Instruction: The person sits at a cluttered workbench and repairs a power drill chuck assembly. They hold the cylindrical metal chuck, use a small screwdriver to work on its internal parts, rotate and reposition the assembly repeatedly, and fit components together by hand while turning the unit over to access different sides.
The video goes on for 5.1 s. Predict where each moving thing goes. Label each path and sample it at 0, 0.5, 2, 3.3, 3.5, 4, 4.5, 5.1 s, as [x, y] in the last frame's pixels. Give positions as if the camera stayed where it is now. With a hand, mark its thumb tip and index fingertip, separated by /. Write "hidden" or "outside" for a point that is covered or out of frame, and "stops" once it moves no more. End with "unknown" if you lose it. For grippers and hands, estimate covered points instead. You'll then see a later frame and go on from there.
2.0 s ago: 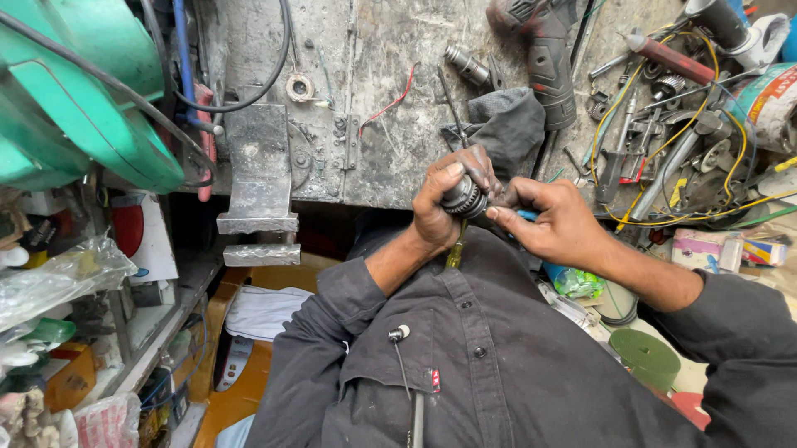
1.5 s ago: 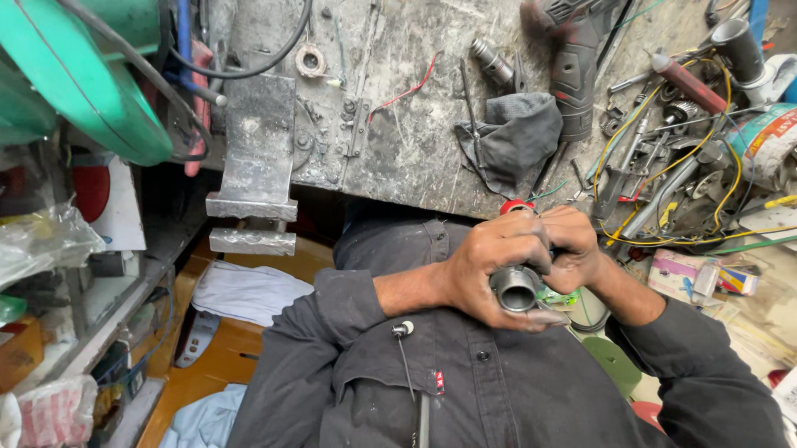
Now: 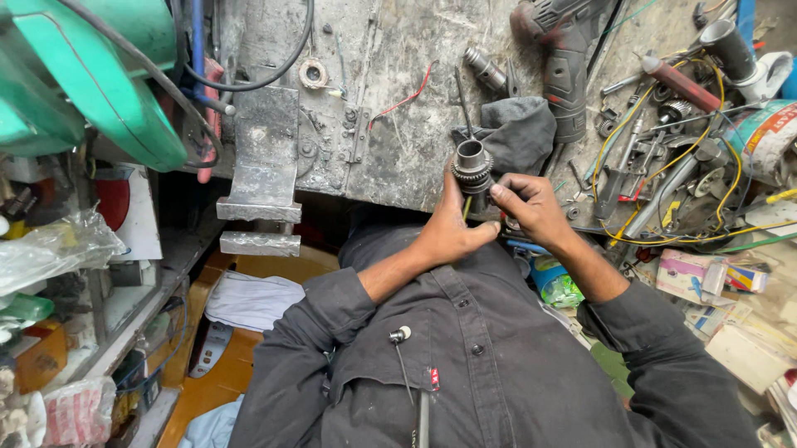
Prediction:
cylindrical metal chuck assembly with gear and spring: [472, 172] [469, 147] [430, 149] [445, 125] [449, 123] [439, 118] [425, 122] [431, 128]
yellow-handled screwdriver: [467, 209] [459, 234] [432, 236] [494, 192] [507, 180] [479, 175] [458, 176] hidden
blue-handled small screwdriver: hidden hidden hidden [532, 191] [530, 162] [499, 148] [465, 165] hidden
left hand: [492, 225]/[462, 150] [479, 194]/[466, 138] [446, 206]/[449, 126] [483, 173]/[471, 141] [479, 167]/[477, 132] [474, 160]/[460, 134] [455, 146]/[444, 120] [453, 157]/[444, 129]
right hand: [495, 189]/[498, 205] [492, 165]/[494, 185] [423, 266]/[475, 198] [515, 195]/[522, 194] [522, 173]/[524, 173] [486, 151]/[486, 158] [459, 160]/[452, 147] [459, 171]/[467, 164]

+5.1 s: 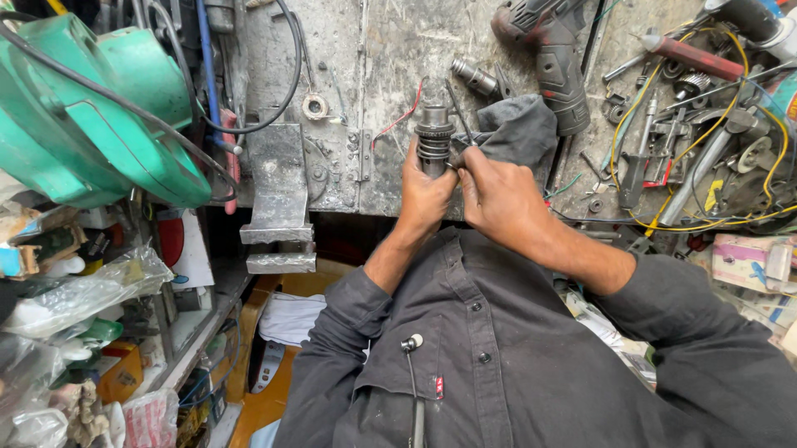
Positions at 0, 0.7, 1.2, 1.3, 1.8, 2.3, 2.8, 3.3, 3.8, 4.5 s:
cylindrical metal chuck assembly with gear and spring: [433, 138] [432, 141] [434, 152] [435, 153] [443, 153] [435, 159] [430, 161] [421, 159] [435, 167] [440, 169]
blue-handled small screwdriver: hidden hidden hidden hidden [468, 189] [461, 194] [459, 195] [457, 196] [459, 203] [466, 208]
left hand: [459, 163]/[446, 137] [462, 169]/[451, 146] [461, 182]/[452, 158] [459, 182]/[450, 160] [467, 184]/[458, 163] [463, 192]/[454, 165] [457, 193]/[449, 166] [453, 196]/[443, 165] [462, 208]/[458, 176] [468, 206]/[460, 176]
right hand: [461, 176]/[467, 168] [462, 180]/[465, 170] [461, 193]/[460, 182] [462, 197]/[459, 185] [467, 190]/[474, 182] [459, 199]/[475, 193] [454, 199]/[468, 185] [459, 199]/[472, 184] [463, 210]/[475, 197] [468, 212]/[476, 203]

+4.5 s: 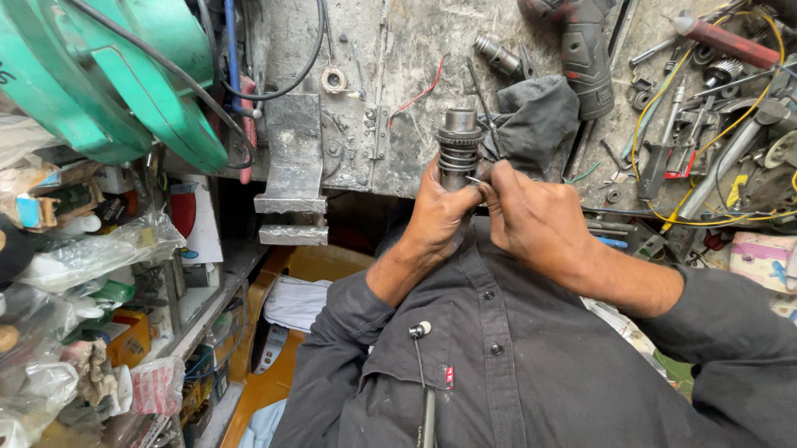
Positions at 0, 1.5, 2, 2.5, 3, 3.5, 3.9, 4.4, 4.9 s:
cylindrical metal chuck assembly with gear and spring: [458, 147] [428, 145] [431, 146] [440, 145] [443, 139] [446, 132] stops
yellow-handled screwdriver: hidden [483, 205] [483, 205] [483, 205] [483, 205] [483, 205] [483, 205] [483, 205] [506, 185]
blue-handled small screwdriver: [483, 185] [486, 121] [518, 139] [479, 183] [466, 177] [478, 173] [494, 185] [507, 178] [506, 189]
left hand: [484, 186]/[478, 155] [460, 188]/[456, 148] [465, 188]/[459, 149] [470, 183]/[458, 154] [463, 176]/[455, 152] [456, 170]/[454, 135] [479, 171]/[463, 146] [476, 162]/[463, 140] [472, 169]/[468, 136]
right hand: [485, 190]/[494, 181] [483, 127]/[484, 112] [501, 129]/[498, 117] [481, 194]/[476, 174] [467, 188]/[470, 177] [483, 165]/[479, 151] [496, 165]/[493, 141] [519, 118]/[503, 117] [494, 166]/[501, 158]

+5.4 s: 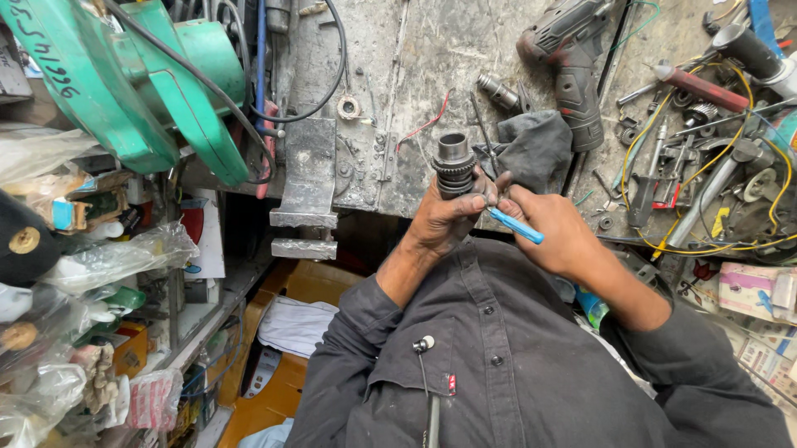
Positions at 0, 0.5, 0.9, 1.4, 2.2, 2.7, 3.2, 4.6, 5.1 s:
cylindrical metal chuck assembly with gear and spring: [455, 165] [421, 158] [465, 181] [465, 186] [462, 198] [460, 219] [490, 299] [509, 321] [502, 321]
yellow-handled screwdriver: [531, 183] [553, 163] [511, 190] [505, 195] [503, 210] [518, 238] [522, 278] [538, 311] [544, 296]
left hand: [479, 202]/[477, 172] [457, 188]/[446, 162] [446, 187]/[481, 183] [434, 166]/[477, 150] [451, 165]/[469, 166] [446, 191]/[471, 188] [517, 328]/[500, 267] [545, 346]/[517, 290] [541, 340]/[512, 287]
right hand: [502, 207]/[509, 213] [552, 171]/[544, 197] [486, 212]/[499, 198] [491, 215]/[507, 199] [486, 228]/[505, 213] [486, 251]/[507, 244] [506, 298]/[503, 286] [518, 343]/[538, 307] [522, 305]/[529, 302]

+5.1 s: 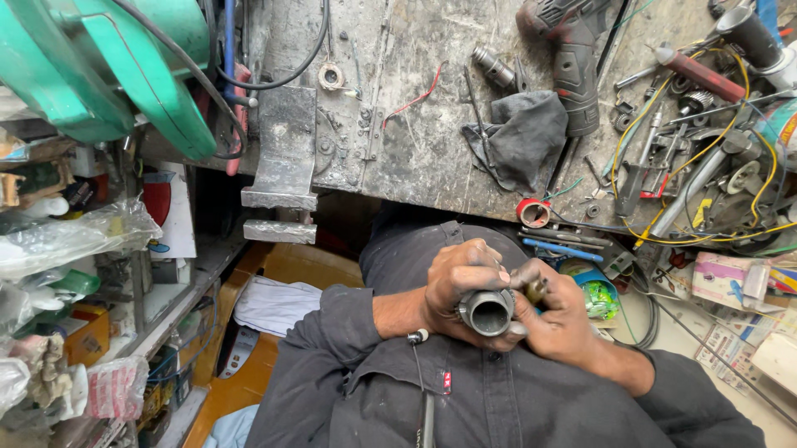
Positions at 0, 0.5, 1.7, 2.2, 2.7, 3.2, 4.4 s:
cylindrical metal chuck assembly with gear and spring: [487, 310] [511, 308] [521, 343] [520, 304] [469, 230] [465, 196] [440, 149]
yellow-handled screwdriver: [537, 290] [551, 281] [562, 336] [558, 286] [511, 261] [515, 195] [520, 127]
left hand: [527, 331]/[501, 278] [545, 320]/[519, 273] [532, 377]/[534, 318] [545, 315]/[534, 271] [493, 249]/[485, 211] [432, 153]/[484, 167] [408, 125]/[460, 151]
right hand: [507, 293]/[514, 290] [509, 317]/[526, 294] [543, 316]/[557, 300] [501, 312]/[535, 284] [502, 261]/[515, 255] [506, 216]/[501, 213] [513, 140]/[505, 144]

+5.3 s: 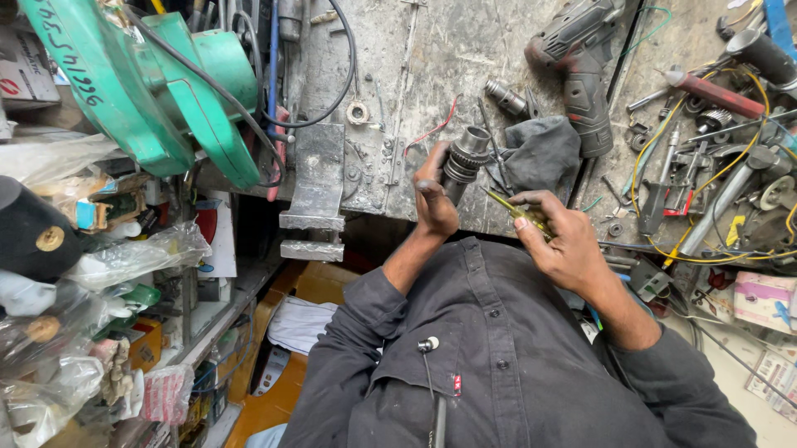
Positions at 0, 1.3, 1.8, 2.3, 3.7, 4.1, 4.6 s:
cylindrical metal chuck assembly with gear and spring: [463, 163] [465, 165] [474, 163] [470, 164] [461, 151] [461, 139] [459, 152]
yellow-handled screwdriver: [526, 218] [513, 187] [501, 177] [502, 184] [515, 186] [518, 178] [511, 185]
blue-handled small screwdriver: [505, 203] [505, 203] [505, 203] hidden [496, 182] [499, 178] [500, 190]
left hand: [419, 183]/[462, 145] [448, 127]/[484, 156] [453, 131]/[490, 155] [454, 136]/[489, 163] [443, 137]/[455, 129] [494, 171]/[462, 125] [493, 167]/[434, 131]
right hand: [520, 222]/[516, 202] [501, 194]/[500, 180] [499, 180]/[499, 169] [495, 189]/[499, 181] [496, 188]/[514, 188] [497, 179]/[521, 184] [491, 187]/[511, 191]

